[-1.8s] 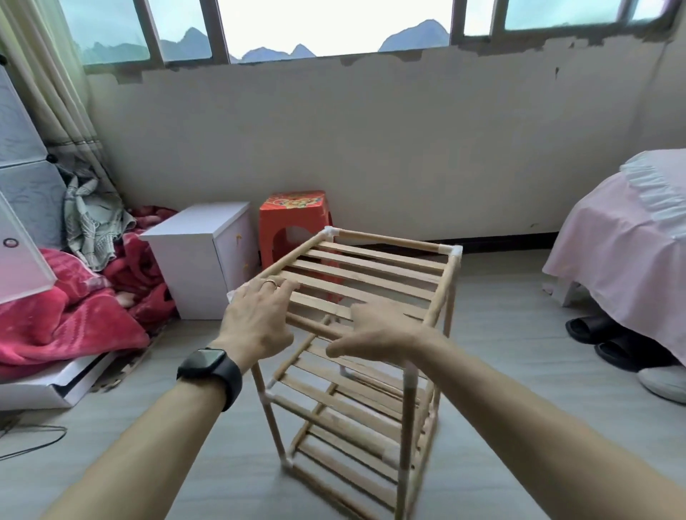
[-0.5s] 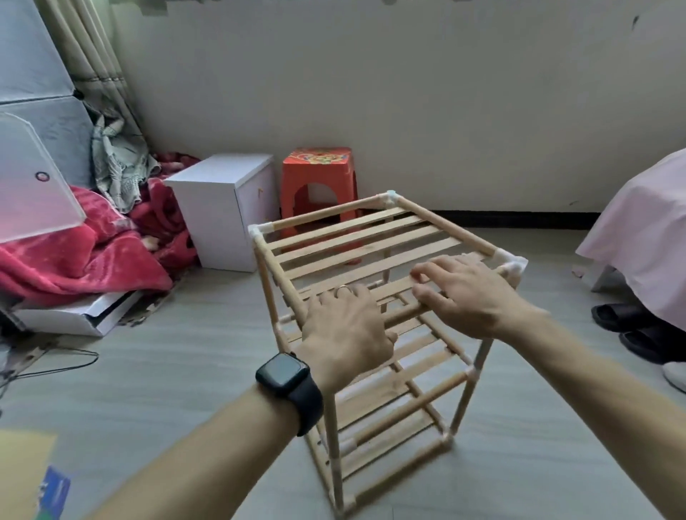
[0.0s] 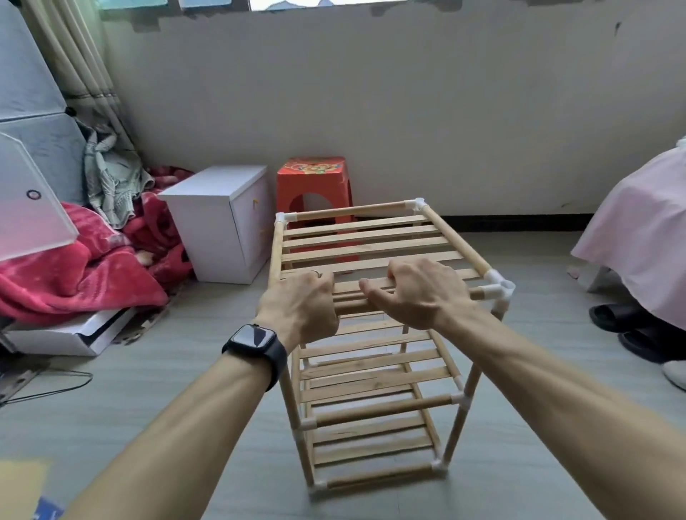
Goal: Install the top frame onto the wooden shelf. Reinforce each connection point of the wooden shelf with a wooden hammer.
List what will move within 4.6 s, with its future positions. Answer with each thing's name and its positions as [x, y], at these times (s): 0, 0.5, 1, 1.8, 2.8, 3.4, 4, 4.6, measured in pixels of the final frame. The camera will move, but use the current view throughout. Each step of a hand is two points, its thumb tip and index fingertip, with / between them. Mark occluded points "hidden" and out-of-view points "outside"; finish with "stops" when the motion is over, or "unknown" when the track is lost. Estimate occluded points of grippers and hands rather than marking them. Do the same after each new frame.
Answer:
cylindrical wooden mallet head: hidden hidden hidden outside [562, 501] [655, 294] [534, 306] [530, 285]
thin wooden mallet handle: hidden hidden hidden outside outside [679, 332] [556, 317] [553, 300]
left hand: [328, 301]/[328, 294] [315, 303]/[319, 291] [342, 312]/[320, 281] [416, 321]/[411, 280] outside [523, 352]/[518, 351] [416, 283]/[401, 284] [418, 282]/[401, 280]
right hand: [361, 279]/[395, 288] [408, 306]/[414, 298] [402, 318]/[422, 296] [534, 302]/[525, 311] outside [595, 316]/[582, 324] [525, 291]/[536, 314] [534, 255]/[543, 275]

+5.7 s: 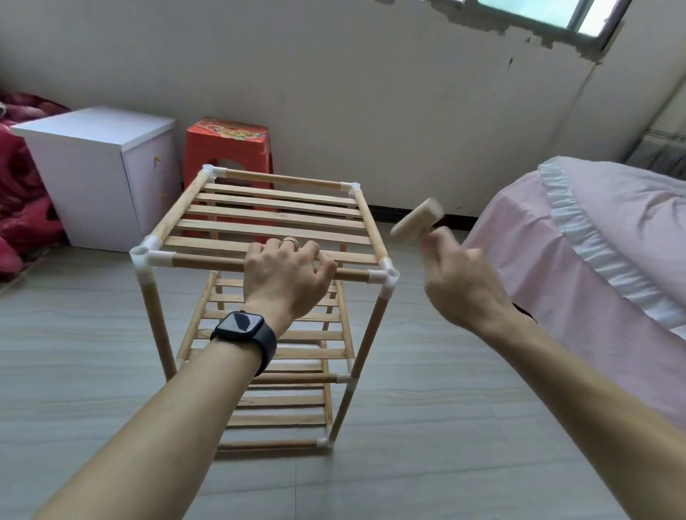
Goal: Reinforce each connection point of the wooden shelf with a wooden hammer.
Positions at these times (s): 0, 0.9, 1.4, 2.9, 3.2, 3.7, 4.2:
three-tier wooden slatted shelf: [277, 306] [274, 305] [280, 313] [298, 310] stops
cylindrical wooden mallet head: [417, 221] [433, 253] [464, 236] [208, 258] [85, 276] [58, 280] [94, 273]
thin wooden mallet handle: [433, 231] [441, 269] [475, 246] [228, 273] [116, 283] [83, 284] [118, 280]
left hand: [327, 253]/[311, 254] [325, 253]/[313, 254] [324, 249]/[323, 251] [220, 297]/[217, 297] [220, 301]/[221, 313] stops
right hand: [419, 241]/[419, 262] [427, 268]/[419, 296] [421, 259]/[421, 277] [273, 263]/[272, 285] [213, 254]/[237, 276] [209, 256]/[229, 273] [218, 265]/[232, 275]

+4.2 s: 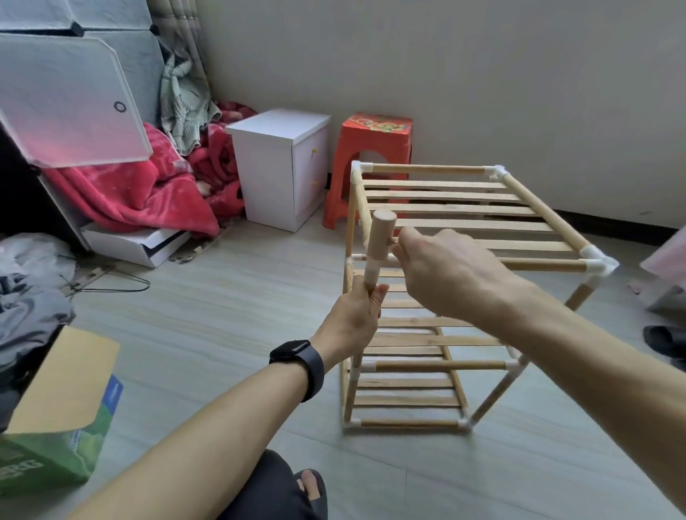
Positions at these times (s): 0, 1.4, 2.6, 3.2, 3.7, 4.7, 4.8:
three-tier wooden slatted shelf: [429, 300] [464, 300] [436, 299] [437, 296] [481, 297] [502, 300] [497, 295]
cylindrical wooden mallet head: [381, 235] [554, 239] [395, 233] [415, 222] [458, 261] [573, 246] [530, 235]
thin wooden mallet handle: [393, 243] [571, 252] hidden hidden hidden hidden hidden
left hand: [380, 281]/[377, 292] [518, 274]/[493, 270] [390, 275]/[393, 287] [397, 278]/[399, 289] [459, 318]/[461, 315] [454, 272]/[447, 271] [466, 285]/[461, 276]
right hand: [395, 246]/[406, 257] [583, 248]/[560, 271] [413, 238]/[412, 247] [427, 229]/[427, 246] [456, 279]/[472, 274] [572, 257]/[565, 274] [541, 245]/[526, 265]

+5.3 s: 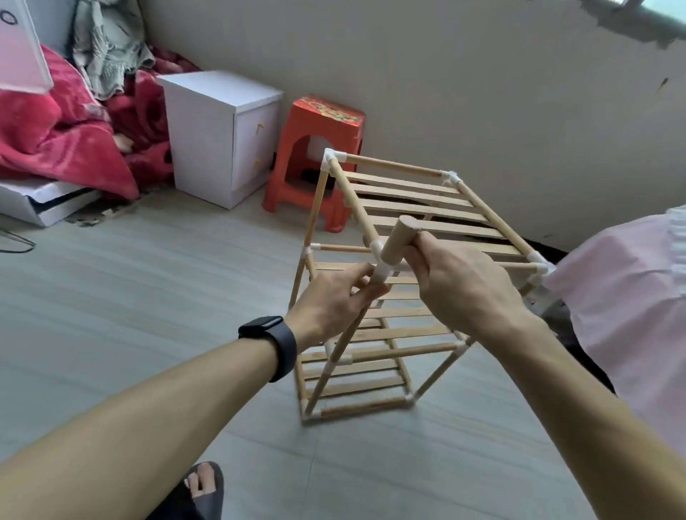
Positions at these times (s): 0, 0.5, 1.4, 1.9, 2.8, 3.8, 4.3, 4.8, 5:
three-tier wooden slatted shelf: [391, 295] [383, 292] [392, 287] [401, 294] [401, 294] [401, 294] [401, 294] [405, 306] [400, 305]
cylindrical wooden mallet head: [399, 240] [392, 242] [274, 451] [268, 430] [361, 400] [374, 400] [351, 407] [354, 469] [357, 461]
thin wooden mallet handle: hidden hidden hidden [338, 418] [370, 417] [429, 389] [399, 418] [374, 452] [371, 458]
left hand: [389, 284]/[384, 283] [381, 280]/[378, 280] [330, 359]/[320, 354] [260, 459]/[274, 444] [354, 392]/[362, 387] [366, 387]/[368, 383] [351, 398]/[351, 388] [327, 355]/[323, 359] [325, 356]/[321, 360]
right hand: [408, 242]/[411, 254] [404, 247]/[410, 257] [370, 299]/[375, 319] [345, 422]/[342, 430] [378, 421]/[368, 436] [430, 375]/[428, 380] [406, 406]/[399, 415] [370, 443]/[367, 452] [369, 447]/[365, 453]

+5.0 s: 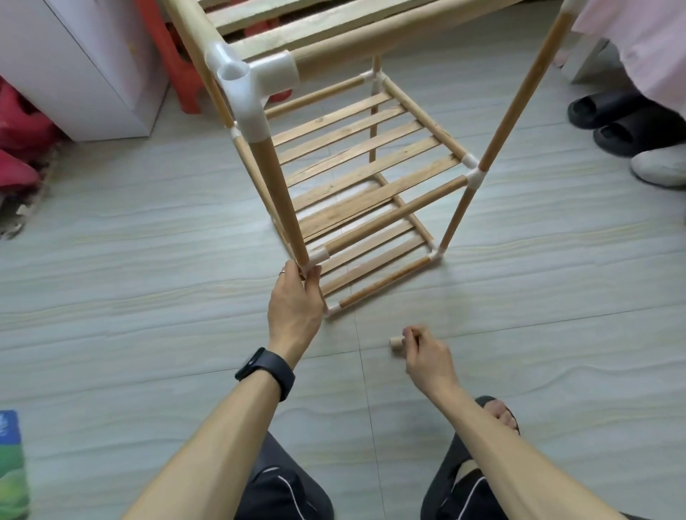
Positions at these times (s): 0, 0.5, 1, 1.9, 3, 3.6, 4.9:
three-tier wooden slatted shelf: [359, 161] [355, 141] [347, 142] [351, 155] [352, 158] [358, 151] hidden
cylindrical wooden mallet head: [399, 343] [397, 274] [258, 4] hidden hidden outside outside
thin wooden mallet handle: [413, 333] [426, 283] [439, 72] outside [358, 134] outside [116, 295]
left hand: [313, 264]/[311, 269] [310, 267]/[284, 228] [291, 136]/[283, 124] [277, 128]/[277, 127] [274, 130]/[276, 130] [264, 151]/[269, 141] [20, 337]/[13, 328]
right hand: [407, 326]/[405, 331] [414, 288]/[409, 291] [511, 93]/[475, 120] [390, 30]/[361, 63] [389, 134]/[384, 164] [291, 18]/[297, 72] [130, 299]/[139, 297]

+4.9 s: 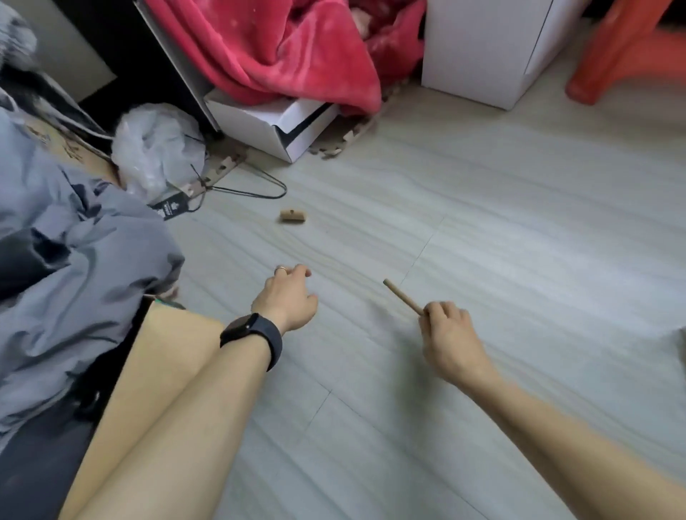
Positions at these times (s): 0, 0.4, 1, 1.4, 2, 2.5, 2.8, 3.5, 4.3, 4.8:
cylindrical wooden mallet head: [293, 217] [319, 225] [362, 238] [400, 300] hidden hidden hidden hidden [616, 507] outside
thin wooden mallet handle: [408, 300] [411, 305] [420, 291] [555, 279] hidden hidden hidden hidden [623, 459] [635, 500]
left hand: [310, 292]/[305, 271] [303, 224]/[304, 202] [362, 220]/[372, 241] [400, 267]/[423, 284] unknown
right hand: [425, 320]/[429, 319] [434, 312]/[433, 305] [438, 304]/[435, 307] [495, 283]/[507, 289] unknown

